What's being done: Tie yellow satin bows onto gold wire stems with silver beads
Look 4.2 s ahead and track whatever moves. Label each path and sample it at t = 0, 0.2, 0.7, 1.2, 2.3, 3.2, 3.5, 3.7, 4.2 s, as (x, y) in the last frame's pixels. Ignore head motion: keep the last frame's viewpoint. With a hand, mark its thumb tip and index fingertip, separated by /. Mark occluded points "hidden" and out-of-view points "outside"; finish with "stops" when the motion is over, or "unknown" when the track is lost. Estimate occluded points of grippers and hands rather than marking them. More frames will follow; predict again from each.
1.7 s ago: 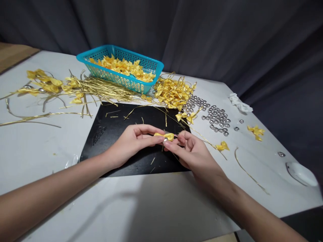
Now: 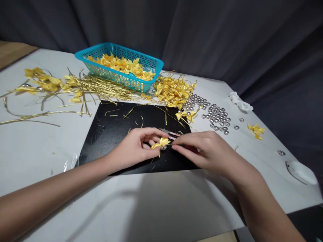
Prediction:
yellow satin bow with silver bead and gold stem: (161, 143) (165, 149) (168, 154) (163, 157) (131, 175) (129, 167) stops
thin gold wire: hidden hidden hidden hidden hidden (141, 97) (143, 109) (149, 115) (146, 115)
left hand: (162, 152)/(170, 140) (161, 154)/(171, 147) (170, 154)/(169, 156) (165, 158)/(164, 160) (130, 178)/(149, 155) unknown
right hand: (176, 146)/(173, 149) (176, 146)/(175, 150) (178, 144)/(176, 149) (183, 143)/(181, 149) (104, 85)/(108, 80) (143, 107)/(144, 112) (149, 118)/(149, 123) (156, 128)/(155, 132) (163, 131)/(159, 131)

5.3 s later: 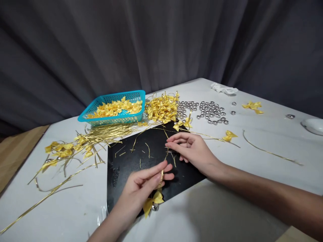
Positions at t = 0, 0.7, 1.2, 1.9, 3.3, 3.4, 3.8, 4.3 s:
thin gold wire: (166, 159) (160, 167) (160, 167) (160, 169) (160, 172) stops
left hand: (162, 171)/(163, 161) (152, 167)/(155, 170) (159, 166)/(160, 181) (158, 169)/(162, 185) (159, 169)/(160, 186) (158, 169)/(160, 186) (160, 171)/(160, 187) (160, 173)/(161, 189)
right hand: (166, 144)/(168, 141) (166, 153)/(162, 152) (169, 158)/(162, 157) (170, 165)/(160, 163) (162, 168)/(161, 172) (161, 168)/(163, 172) (161, 169)/(165, 172) (162, 172)/(166, 174)

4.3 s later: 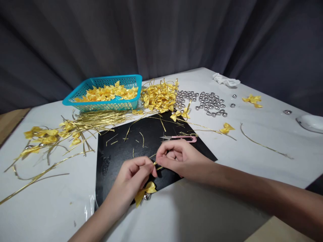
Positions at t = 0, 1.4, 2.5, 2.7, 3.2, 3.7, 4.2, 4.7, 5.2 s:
yellow satin bow with silver bead and gold stem: (145, 192) hidden (154, 186) (154, 180) (152, 183) (152, 187) (153, 189) (152, 187) (151, 190)
thin gold wire: (155, 163) (153, 157) (164, 178) (163, 174) (159, 177) (156, 180) (157, 186) (153, 184) (154, 184)
left hand: (154, 162)/(154, 179) (147, 165)/(143, 163) (157, 184)/(158, 182) (154, 183)/(154, 179) (152, 182)/(152, 183) (154, 190)/(153, 188) (154, 195)/(150, 189) (155, 191)/(145, 180) (154, 183)/(149, 178)
right hand: (156, 162)/(160, 163) (161, 155)/(164, 161) (161, 179)/(163, 187) (161, 175)/(162, 182) (158, 175)/(160, 183) (159, 181)/(160, 186) (159, 179)/(162, 187) (157, 183)/(155, 180) (155, 182)/(159, 186)

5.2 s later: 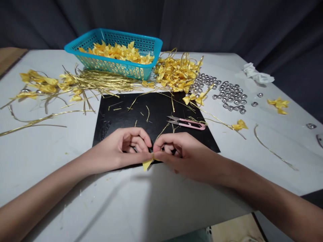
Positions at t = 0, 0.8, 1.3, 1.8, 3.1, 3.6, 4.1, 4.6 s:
left hand: (154, 155)/(148, 150) (152, 159)/(152, 160) (154, 160)/(152, 160) (150, 160)/(151, 159) (149, 161)/(150, 158) (149, 160)/(149, 157) (151, 155)/(148, 156) (152, 156)/(147, 160)

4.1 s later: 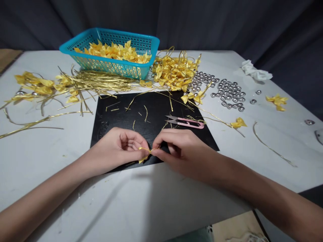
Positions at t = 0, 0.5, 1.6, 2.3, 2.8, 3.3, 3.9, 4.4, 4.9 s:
yellow satin bow with silver bead and gold stem: (145, 155) (147, 157) (147, 154) (140, 128) (137, 130) (135, 131) (135, 133) (136, 136) (136, 136)
thin gold wire: (150, 152) (152, 155) (152, 152) (152, 144) (157, 149) (141, 152) (137, 144) (137, 150) (138, 149)
left hand: (149, 156)/(146, 156) (150, 156)/(145, 160) (150, 153)/(147, 156) (140, 126)/(137, 133) (137, 126)/(134, 135) (136, 128)/(132, 136) (137, 129)/(133, 137) (137, 134)/(132, 140) (137, 134)/(132, 140)
right hand: (154, 150)/(156, 154) (157, 153)/(161, 161) (160, 151)/(158, 161) (169, 159)/(172, 171) unknown

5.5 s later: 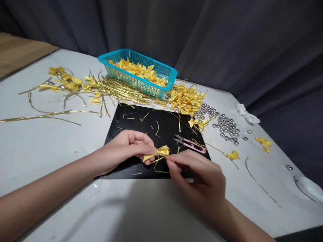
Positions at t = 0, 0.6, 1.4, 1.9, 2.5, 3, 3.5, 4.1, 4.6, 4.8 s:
yellow satin bow with silver bead and gold stem: (157, 153) (157, 154) (157, 151) (159, 151) (160, 157) (160, 161) stops
thin gold wire: (157, 164) (157, 165) (158, 163) (184, 142) (164, 161) (166, 159) (164, 164) (163, 164) stops
left hand: (158, 150)/(153, 155) (158, 151)/(152, 157) (158, 148)/(154, 154) (159, 150)/(156, 153) (161, 156)/(158, 158) (161, 166)/(157, 163) (162, 165)/(161, 163) (161, 164)/(161, 163) (161, 165)/(161, 163) (162, 163)/(161, 163)
right hand: (172, 163)/(165, 166) (172, 165)/(167, 167) (174, 163)/(170, 166) (227, 127)/(227, 128) (173, 158)/(168, 158) (168, 158)/(171, 159) (172, 160)/(166, 163) (169, 159)/(164, 161) (167, 164)/(161, 166) (169, 164)/(162, 167)

